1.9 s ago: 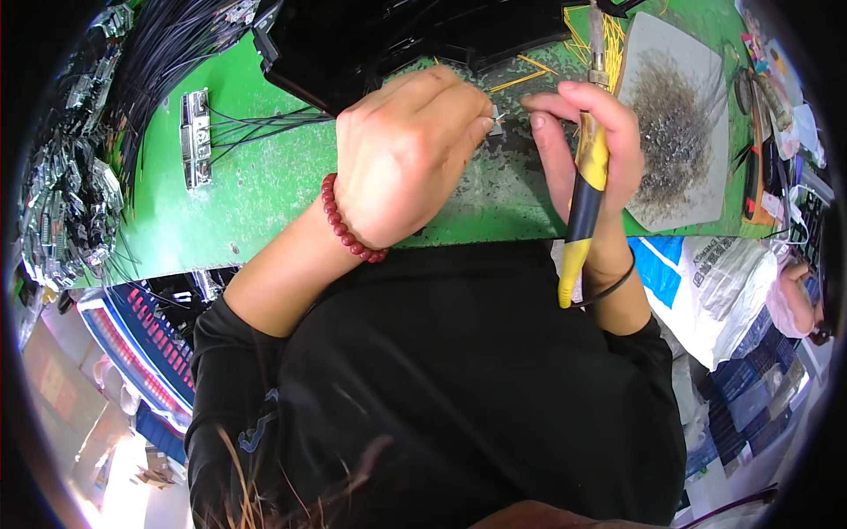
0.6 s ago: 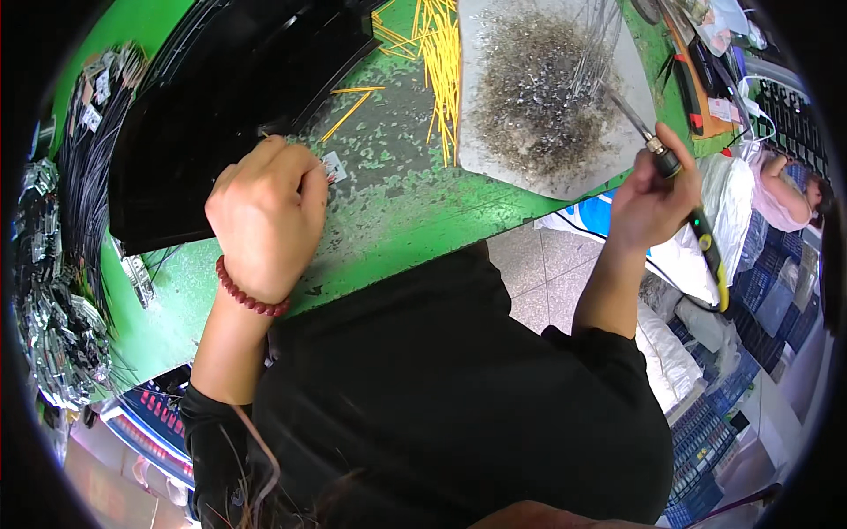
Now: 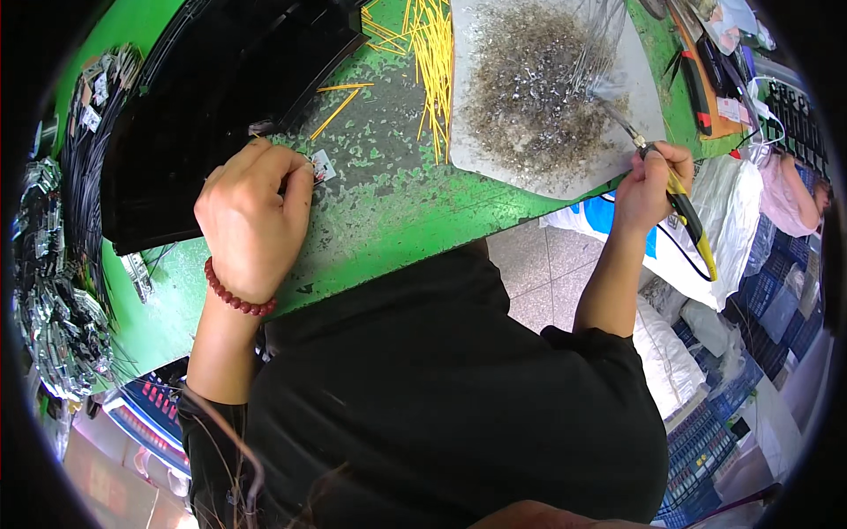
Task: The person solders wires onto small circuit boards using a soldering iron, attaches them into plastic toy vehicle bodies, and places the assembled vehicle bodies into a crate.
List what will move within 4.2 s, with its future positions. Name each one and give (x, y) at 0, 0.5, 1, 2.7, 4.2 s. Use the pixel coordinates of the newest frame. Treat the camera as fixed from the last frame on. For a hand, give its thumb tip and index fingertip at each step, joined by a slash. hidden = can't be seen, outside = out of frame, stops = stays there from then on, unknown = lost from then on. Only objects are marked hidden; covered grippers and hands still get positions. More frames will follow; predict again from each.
yellow and black soldering iron: (672, 189) (668, 187) (475, 194) (461, 197) (465, 210)
right hand: (651, 150)/(657, 148) (652, 155)/(658, 154) (415, 185)/(436, 158) (400, 186)/(422, 158) (401, 193)/(422, 168)

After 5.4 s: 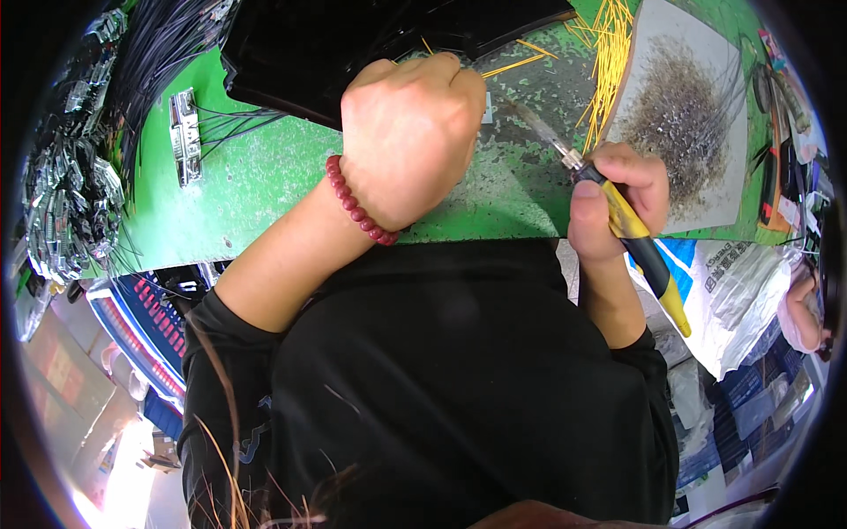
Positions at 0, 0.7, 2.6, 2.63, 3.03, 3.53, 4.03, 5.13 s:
yellow and black soldering iron: (618, 212) (590, 174) (615, 182) (608, 179) (575, 159) (612, 170) (607, 180) (644, 230)
small white circuit board with wires: (486, 108) (511, 116) (511, 105) (513, 106) (507, 97) (514, 105) stops
left hand: (463, 97)/(455, 107) (487, 122)/(482, 108) (478, 84)/(479, 71) (480, 87)/(482, 73) (479, 108)/(508, 69) (492, 115)/(493, 105) (499, 129)/(500, 123) (491, 114)/(488, 110)
right hand: (565, 178)/(598, 160) (537, 117)/(566, 90) (554, 127)/(585, 100) (545, 127)/(574, 97) (510, 110)/(535, 81) (545, 124)/(586, 88) (527, 140)/(573, 96) (633, 211)/(624, 150)

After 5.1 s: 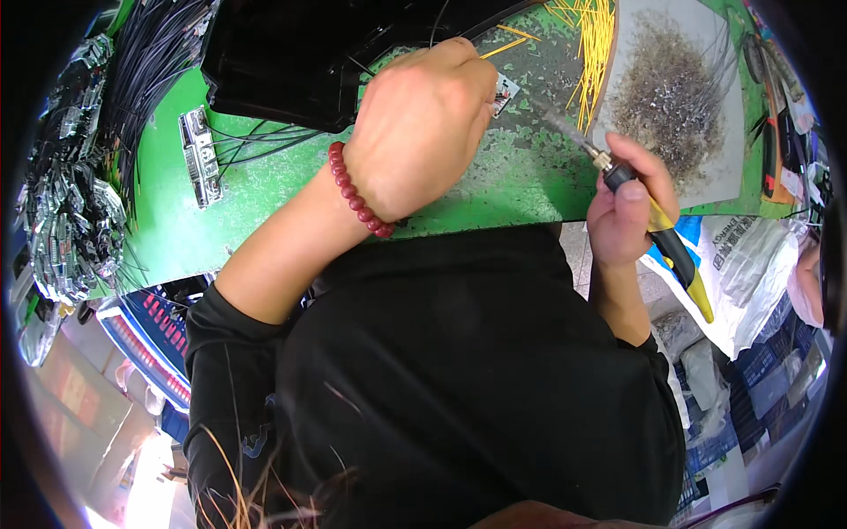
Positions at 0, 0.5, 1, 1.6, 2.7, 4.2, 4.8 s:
yellow and black soldering iron: (644, 208) (615, 205) (620, 207) (611, 206) (625, 179) (686, 149) (629, 134)
black plastic toy vehicle body: (337, 37) (337, 37) (337, 37) (337, 37) (337, 37) outside outside
chrome toy grille with black wires: (200, 157) (200, 157) (200, 157) (200, 157) (200, 157) outside hidden
left hand: (479, 102)/(476, 98) (479, 99)/(475, 95) (478, 97)/(476, 96) (482, 97)/(478, 95) (479, 95)/(474, 91) outside outside
right hand: (631, 188)/(618, 127) (567, 176)/(592, 158) (579, 185)/(608, 167) (564, 179)/(590, 164) (574, 115)/(596, 77) (624, 48)/(679, 25) (583, 72)/(588, 27)

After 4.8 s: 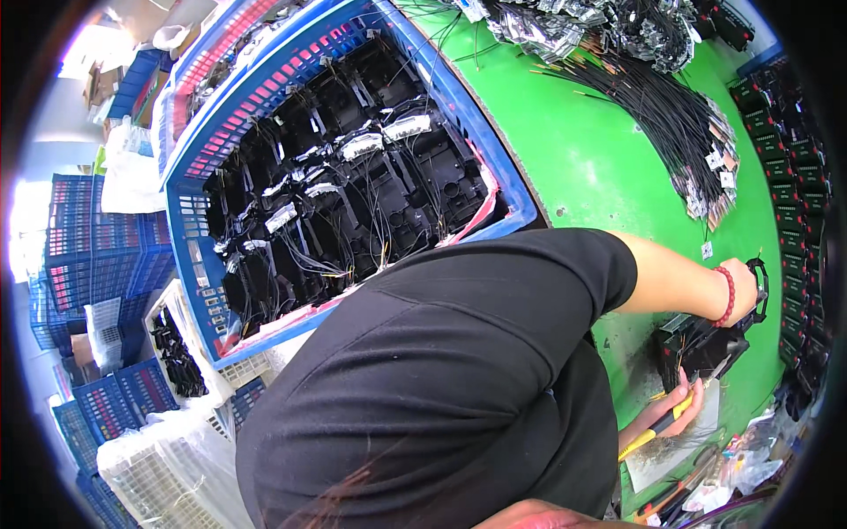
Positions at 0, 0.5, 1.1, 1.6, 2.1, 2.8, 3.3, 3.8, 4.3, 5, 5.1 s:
yellow and black soldering iron: (672, 415) (687, 420) (694, 426) (683, 404) (677, 406) (689, 394) (667, 379) (671, 429) (663, 445) stops
black plastic toy vehicle body: (711, 337) (711, 340) (492, 134) (325, 230) (321, 217) hidden hidden hidden hidden hidden hidden
small white circuit board with black cable: (707, 249) (707, 249) (707, 249) (707, 249) (707, 249) (691, 318) (656, 348) hidden hidden hidden hidden
left hand: (727, 311)/(731, 304) (728, 315)/(729, 302) (463, 65)/(457, 60) (307, 236)/(296, 241) (298, 209)/(291, 208) (693, 269)/(699, 273) (643, 279)/(655, 283) (671, 349)/(676, 344) (679, 352)/(680, 351) stops
right hand: (687, 388)/(702, 381) (696, 390)/(716, 393) (712, 399)/(725, 399) (694, 369)/(708, 367) (683, 377)/(697, 374) (681, 367)/(699, 362) (659, 350)/(682, 345) (677, 402)/(691, 401) (670, 444)/(673, 420) (667, 434)/(668, 424) (668, 430)/(668, 420)

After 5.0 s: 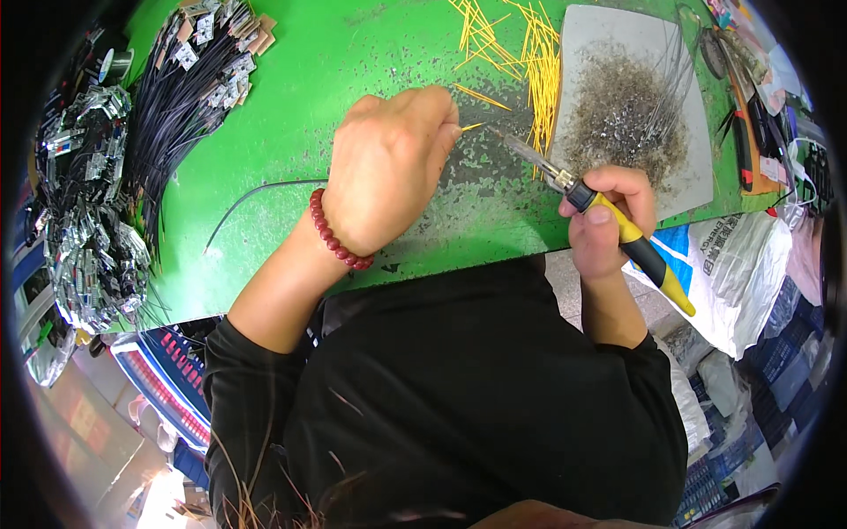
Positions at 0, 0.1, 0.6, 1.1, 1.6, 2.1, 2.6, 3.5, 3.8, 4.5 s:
yellow and black soldering iron: (611, 220) (606, 217) (649, 223) (715, 227) (711, 224) (559, 216) (526, 226) (622, 211) (606, 219) (545, 233)
short yellow wire: (468, 127) (470, 129) (467, 143) (467, 174) (404, 160) (389, 190) (397, 185) hidden hidden (371, 200)
short yellow wire: (449, 167) (449, 167) (449, 167) (449, 167) (449, 167) (449, 167) (449, 167) (470, 157) (460, 172) (392, 197)
left hand: (447, 130)/(442, 127) (449, 132)/(444, 128) (447, 147)/(444, 135) (441, 174)/(453, 170) (385, 169)/(387, 165) (380, 192)/(377, 192) (385, 187)/(380, 192) (448, 172)/(444, 168) (438, 174)/(439, 168) (383, 203)/(377, 198)
right hand: (595, 207)/(592, 171) (587, 205)/(584, 171) (624, 194)/(625, 174) (706, 197)/(706, 196) (707, 197)/(706, 196) (539, 211)/(549, 188) (489, 221)/(507, 196) (611, 201)/(620, 180) (574, 198)/(587, 185) (510, 228)/(524, 207)

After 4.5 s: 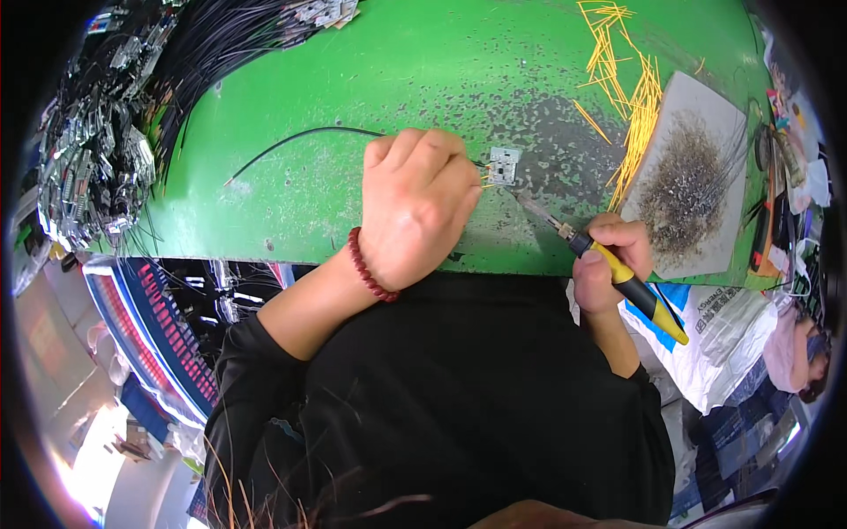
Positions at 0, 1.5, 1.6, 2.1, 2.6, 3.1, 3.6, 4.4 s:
yellow and black soldering iron: (611, 264) (595, 195) (598, 195) (598, 192) (599, 193) (643, 209) (655, 214) (621, 200)
short yellow wire: (486, 186) (462, 190) stops
left hand: (468, 188)/(467, 182) (408, 91)/(398, 86) (361, 39)/(350, 36) unknown
right hand: (584, 251)/(597, 235) (559, 170)/(566, 132) (563, 167)/(569, 132) (565, 172)/(568, 148) (569, 175)/(568, 152) (630, 187)/(641, 155) (648, 189)/(657, 157) (605, 171)/(609, 143)

